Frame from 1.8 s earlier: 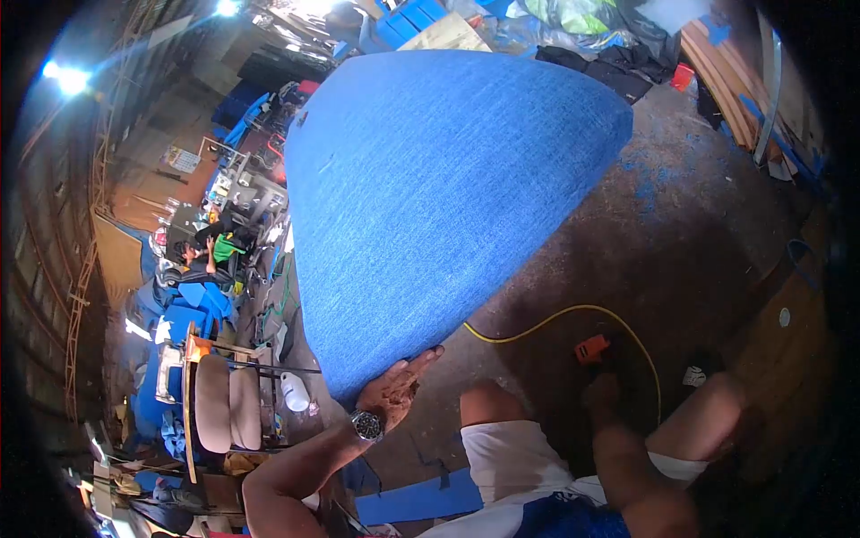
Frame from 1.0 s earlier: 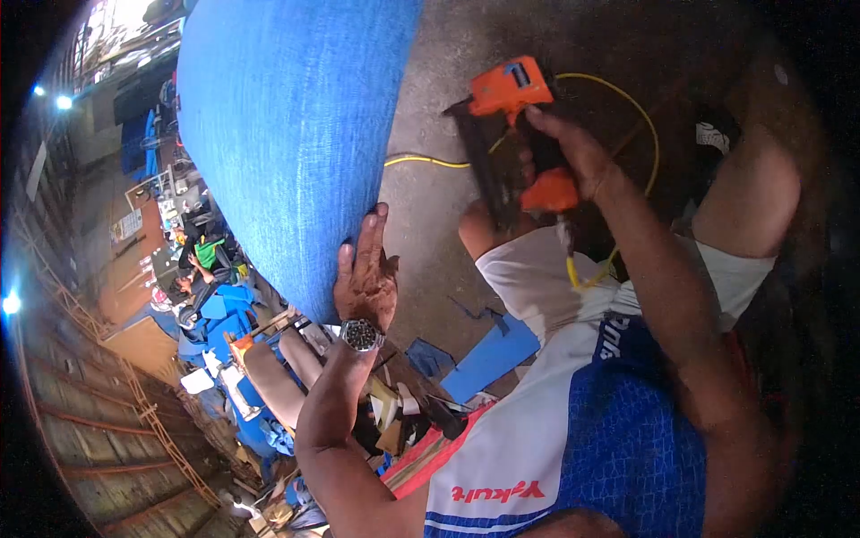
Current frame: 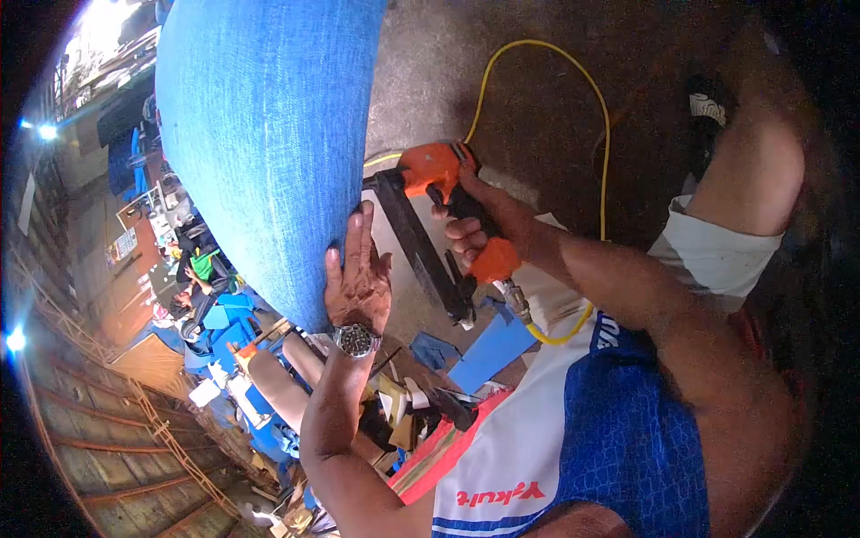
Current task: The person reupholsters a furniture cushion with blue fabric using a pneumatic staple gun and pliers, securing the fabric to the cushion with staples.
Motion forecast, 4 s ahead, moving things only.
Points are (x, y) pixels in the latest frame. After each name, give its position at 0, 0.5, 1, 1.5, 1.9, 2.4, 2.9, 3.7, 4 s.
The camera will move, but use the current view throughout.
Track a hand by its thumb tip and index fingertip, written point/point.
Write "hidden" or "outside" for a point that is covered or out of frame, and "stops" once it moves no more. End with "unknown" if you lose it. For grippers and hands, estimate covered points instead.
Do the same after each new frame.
orange pneumatic staple gun: (446, 213) (485, 130) (579, 41) (552, 116) (556, 127) stops
left hand: (382, 255)/(362, 217) (385, 351)/(362, 281) unknown
right hand: (467, 164)/(446, 210) (496, 97)/(468, 131) (547, 83)/(549, 51) (522, 139)/(536, 120) (558, 71)/(568, 66) (714, 134)/(706, 119) (654, 363)/(679, 303) (348, 338)/(362, 321) (249, 282)/(256, 268)

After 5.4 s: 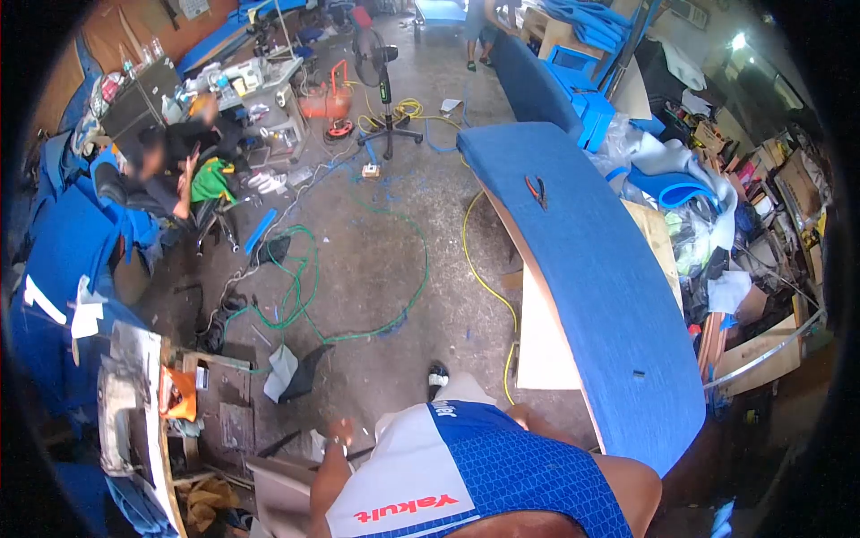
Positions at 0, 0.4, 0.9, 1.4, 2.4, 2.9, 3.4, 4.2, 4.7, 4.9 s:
left hand: (352, 422)/(348, 422) (345, 398)/(346, 403) (287, 313)/(288, 317) (305, 320)/(307, 323) (291, 321)/(290, 328) (288, 318)/(290, 323) (280, 319)/(285, 321) (285, 321)/(290, 321) (281, 331)/(287, 329) (275, 332)/(282, 330)
right hand: (505, 416)/(503, 419) (496, 331)/(494, 335) (423, 356)/(426, 357) (417, 364)/(423, 366) (412, 356)/(416, 358) (408, 356)/(416, 358) (401, 355)/(410, 358) (407, 356)/(408, 358) (401, 388)/(403, 391) (403, 392)/(404, 396)

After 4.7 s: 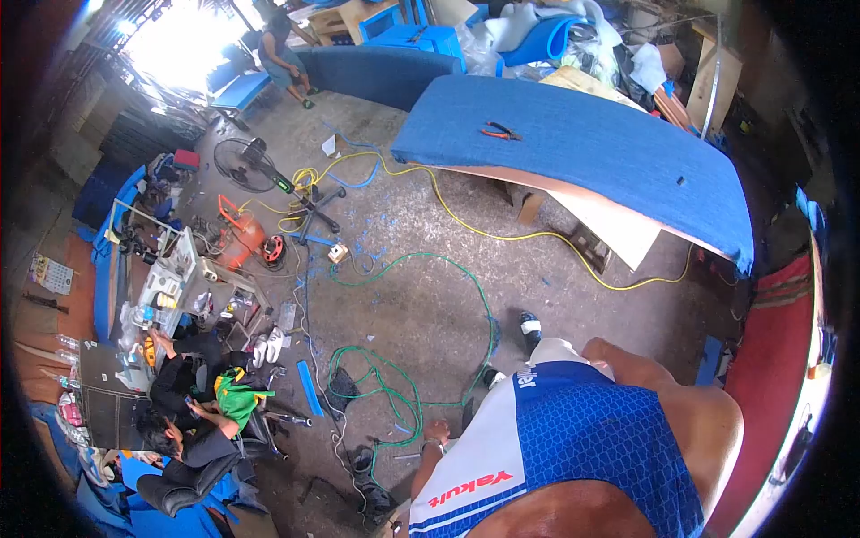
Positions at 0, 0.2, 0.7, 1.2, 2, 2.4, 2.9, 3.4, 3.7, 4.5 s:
left hand: (450, 435)/(450, 428) (447, 441)/(448, 433) (488, 421)/(483, 419) (535, 368)/(526, 368) (609, 221)/(604, 226) (605, 307)/(603, 312) (634, 299)/(632, 304) (633, 294)/(627, 299) (654, 262)/(649, 270) (647, 288)/(640, 293)
right hand: (588, 359)/(588, 359) (589, 360)/(590, 362) (619, 350)/(619, 347) (639, 368)/(638, 369) (684, 316)/(682, 322) (706, 281)/(706, 287) (693, 267)/(690, 266) (711, 259)/(710, 265) (703, 267)/(702, 272) (709, 256)/(705, 260)

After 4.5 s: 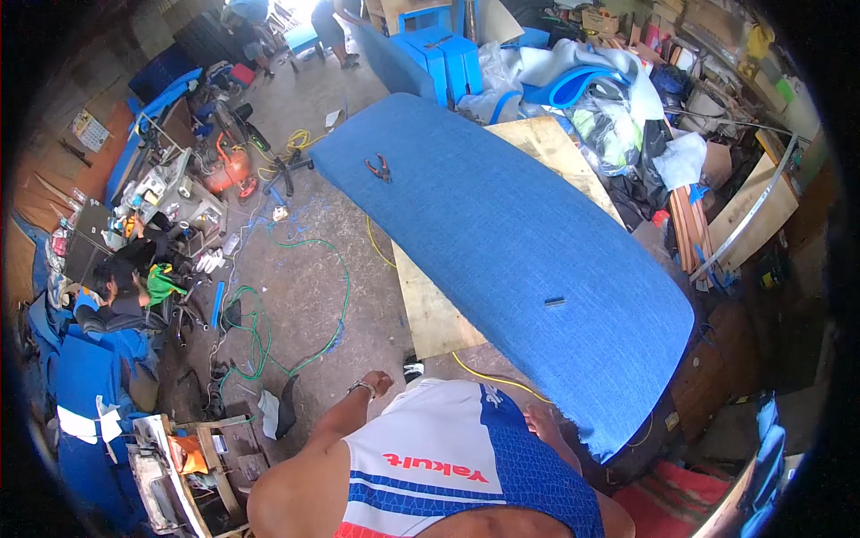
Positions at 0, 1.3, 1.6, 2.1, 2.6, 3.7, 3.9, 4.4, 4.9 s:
left hand: (392, 382)/(388, 381) (403, 381)/(399, 384) (411, 383)/(407, 382) (392, 394)/(389, 397) (374, 409)/(371, 412) (295, 453)/(298, 453) (273, 458)/(278, 461) (243, 411)/(247, 413) (205, 378)/(209, 379)
right hand: (529, 409)/(526, 410) (533, 401)/(532, 403) (536, 396)/(534, 397) (525, 407)/(523, 409) (503, 399)/(502, 400) (334, 374)/(342, 372) (314, 351)/(320, 347) (247, 329)/(257, 328) (274, 382)/(282, 384)

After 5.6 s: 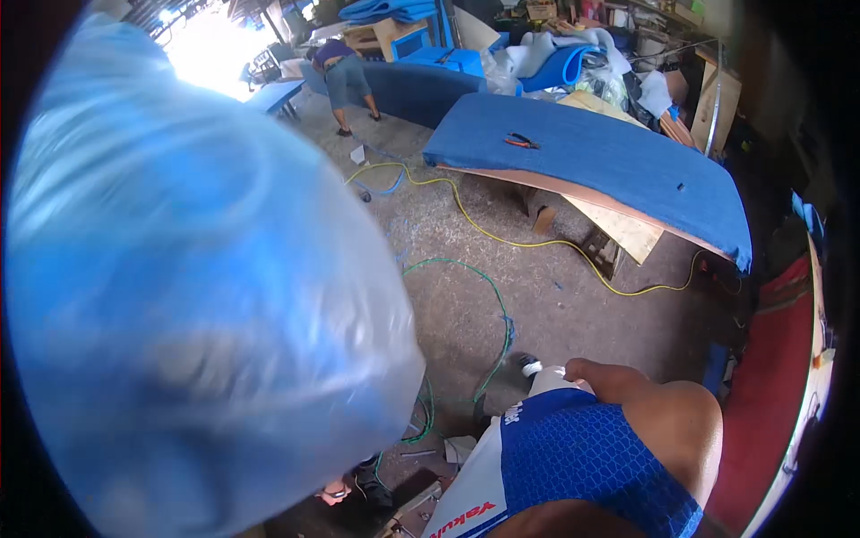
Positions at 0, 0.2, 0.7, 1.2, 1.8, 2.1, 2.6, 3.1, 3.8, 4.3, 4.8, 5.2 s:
left hand: (444, 453)/(441, 453) (456, 464)/(451, 465) (517, 385)/(510, 388) (515, 365)/(507, 370) (509, 301)/(506, 300) (500, 335)/(500, 333) (526, 281)/(523, 284) (601, 303)/(595, 303) (703, 236)/(698, 231) (723, 244)/(716, 245) (701, 286)/(693, 289) (675, 227)/(666, 224)
right hand: (564, 381)/(567, 377) (571, 377)/(574, 376) (626, 336)/(625, 337) (632, 338)/(633, 333) (629, 353)/(630, 354) (624, 358)/(623, 359) (632, 352)/(631, 358) (688, 359)/(683, 370) (730, 306)/(724, 317) (739, 321)/(735, 324) (762, 318)/(761, 320) (741, 291)/(739, 293)

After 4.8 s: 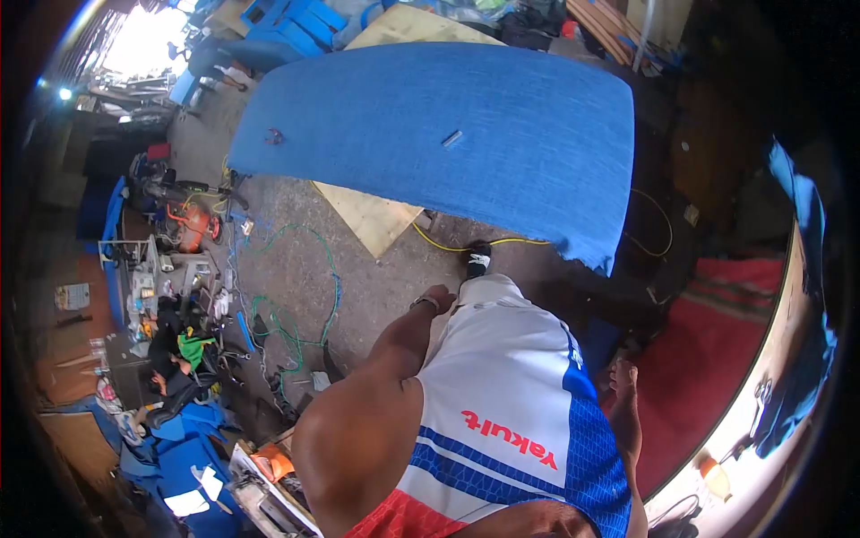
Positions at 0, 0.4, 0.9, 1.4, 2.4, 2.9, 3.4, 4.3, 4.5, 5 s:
orange-handled pliers: (274, 137) (274, 137) (274, 137) (274, 137) (301, 144) (396, 317) (478, 334) (600, 284) (599, 278) (599, 272)
left hand: (454, 299)/(446, 297) (425, 210)/(417, 204) (361, 265)/(355, 255) (287, 193)/(277, 195) (312, 150)/(308, 146) (383, 315)/(397, 305) (484, 313)/(494, 327) (529, 195)/(525, 171) (530, 195)/(525, 171) (563, 197)/(553, 170)
right hand: (617, 357)/(614, 360) (550, 317)/(548, 318) (517, 330)/(513, 333) (454, 341)/(455, 344) (380, 380)/(384, 382) (394, 342)/(428, 332) (461, 343)/(464, 342) (592, 299)/(602, 288) (591, 290)/(602, 278) (594, 278)/(594, 283)

